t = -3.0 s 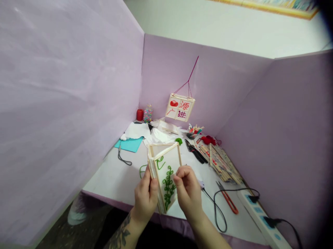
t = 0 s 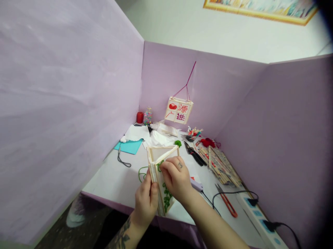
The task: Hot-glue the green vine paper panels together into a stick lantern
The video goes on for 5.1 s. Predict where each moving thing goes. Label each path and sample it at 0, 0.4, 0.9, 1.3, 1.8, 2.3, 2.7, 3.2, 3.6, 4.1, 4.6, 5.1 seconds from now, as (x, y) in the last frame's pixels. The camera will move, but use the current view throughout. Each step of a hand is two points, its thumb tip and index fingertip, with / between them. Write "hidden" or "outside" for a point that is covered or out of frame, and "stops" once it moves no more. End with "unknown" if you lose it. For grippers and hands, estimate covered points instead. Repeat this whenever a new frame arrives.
stick lantern with green vine paper panels: (163, 178) (163, 178) (162, 178) (165, 178) (160, 178) (160, 179) (160, 179) (162, 169) (160, 170) (156, 169) (162, 174) (167, 179)
lilac hot glue gun: (195, 184) (195, 184) (195, 184) (195, 184) (195, 184) (195, 184) (195, 184) (195, 184) (193, 181) (191, 179) (218, 179) (185, 182)
left hand: (153, 184)/(150, 168) (152, 184)/(149, 168) (144, 168)/(144, 155) (149, 161)/(152, 154) (153, 144)/(157, 143) (150, 149)/(154, 148) (150, 150)/(156, 140) (149, 162)/(148, 159) (147, 157)/(146, 150) (142, 160)/(139, 152) (147, 164)/(143, 156) (155, 173)/(150, 163)
right hand: (164, 167)/(160, 168) (166, 168)/(157, 167) (185, 171)/(183, 162) (180, 183)/(177, 174) (175, 181)/(172, 174) (176, 180)/(172, 174) (175, 179)/(171, 173) (177, 171)/(172, 167) (182, 170)/(176, 164) (191, 187)/(189, 176) (216, 188)/(198, 174) (172, 183)/(173, 185)

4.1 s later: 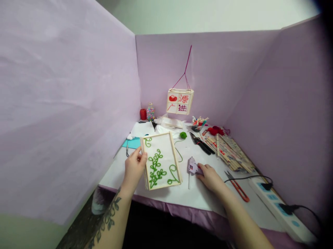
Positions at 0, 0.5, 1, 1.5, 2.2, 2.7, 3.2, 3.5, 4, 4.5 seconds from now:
stick lantern with green vine paper panels: (161, 161) (166, 165) (170, 169) stops
lilac hot glue gun: (196, 168) (215, 163) (178, 167) (175, 167) (173, 166) (173, 167) (172, 167) (172, 166) (171, 166) (174, 166)
left hand: (146, 154)/(143, 147) (150, 157)/(147, 150) (158, 165)/(153, 156) stops
right hand: (199, 176)/(197, 166) (218, 174)/(202, 163) (174, 172)/(176, 174) (173, 170)/(176, 174) (172, 169)/(175, 173) (172, 170)/(176, 174) stops

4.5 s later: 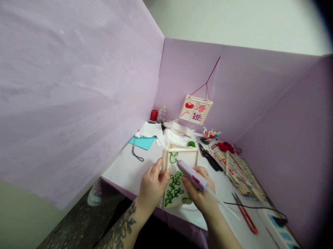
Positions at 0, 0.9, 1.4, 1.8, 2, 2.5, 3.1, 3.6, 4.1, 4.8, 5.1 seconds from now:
stick lantern with green vine paper panels: (179, 176) (179, 175) (179, 176) (180, 177) (180, 177) (179, 177) (180, 181) (182, 168) (181, 155) stops
lilac hot glue gun: (193, 176) (194, 171) (189, 173) (189, 173) (189, 173) (189, 171) (186, 193) (185, 177) (184, 164) stops
left hand: (166, 170)/(162, 158) (166, 170)/(171, 162) (166, 171)/(171, 162) (167, 171)/(172, 163) (168, 171)/(173, 163) (168, 171)/(172, 163) (167, 179)/(171, 170) (166, 169)/(173, 162) (167, 154)/(172, 151) stops
right hand: (184, 176)/(188, 184) (185, 172)/(189, 177) (181, 174)/(184, 181) (182, 172)/(186, 181) (181, 172)/(185, 181) (182, 172)/(187, 181) (177, 196)/(176, 188) unknown

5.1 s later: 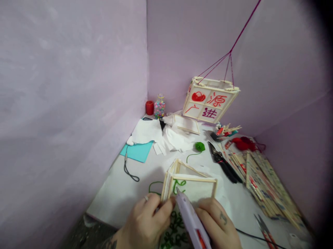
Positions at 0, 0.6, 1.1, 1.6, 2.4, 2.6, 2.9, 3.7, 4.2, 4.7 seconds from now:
stick lantern with green vine paper panels: (188, 206) (190, 206) (191, 207) (190, 207) (190, 206) (189, 206) (189, 207) (190, 207) (191, 208) (190, 215)
lilac hot glue gun: (193, 222) (196, 225) (197, 226) (196, 227) (197, 228) (197, 228) (196, 226) (198, 229) (197, 227) (222, 219)
left hand: (168, 212)/(176, 197) (169, 213)/(176, 199) (170, 213)/(177, 200) (169, 213)/(175, 202) (168, 214)/(175, 201) (169, 213)/(175, 200) (168, 212)/(175, 202) (168, 214)/(176, 202) (169, 215)/(175, 205) (170, 217)/(177, 206)
right hand: (199, 221)/(190, 217) (204, 224)/(193, 221) (205, 226)/(194, 221) (204, 225)/(195, 223) (203, 225)/(198, 232) (203, 224)/(200, 234) (203, 228)/(192, 213) (205, 222)/(201, 233) (203, 224)/(193, 217) (214, 228)/(221, 240)

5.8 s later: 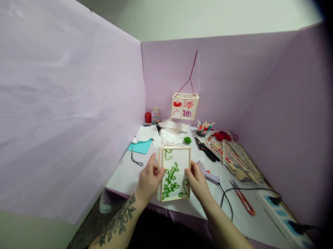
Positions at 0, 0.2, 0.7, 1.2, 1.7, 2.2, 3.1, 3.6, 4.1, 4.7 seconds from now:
left hand: (161, 167)/(156, 154) (162, 167)/(158, 166) (169, 171)/(165, 171) (173, 173)/(169, 174) (169, 172)/(164, 173) (165, 169)/(161, 171) (164, 170)/(159, 171) stops
right hand: (185, 168)/(184, 162) (188, 166)/(191, 159) (178, 161)/(177, 163) (180, 161)/(179, 164) (177, 162)/(173, 161) (179, 160)/(178, 162) (170, 159)/(168, 159) (171, 157)/(170, 158) (169, 158)/(168, 160) (168, 158)/(167, 159)

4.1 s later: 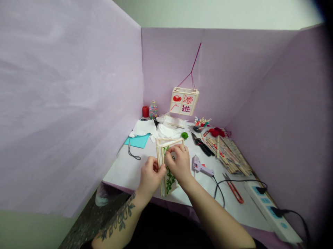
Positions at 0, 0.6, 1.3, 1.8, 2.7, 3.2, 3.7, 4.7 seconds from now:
red-handled thread snips: (234, 188) (234, 188) (234, 188) (234, 188) (233, 187) (241, 186) (171, 157) (171, 157)
left hand: (163, 165)/(159, 166) (162, 165)/(158, 167) (163, 165)/(158, 166) (160, 163)/(156, 164) (157, 154)/(152, 154) (157, 156)/(154, 156) (156, 161)/(154, 160) (156, 161)/(155, 160)
right hand: (169, 152)/(168, 154) (169, 152)/(167, 153) (174, 152)/(171, 151) (183, 166)/(179, 164) (229, 188)/(231, 191) (231, 192)/(229, 182) (171, 160)/(170, 158) (170, 159)/(170, 159)

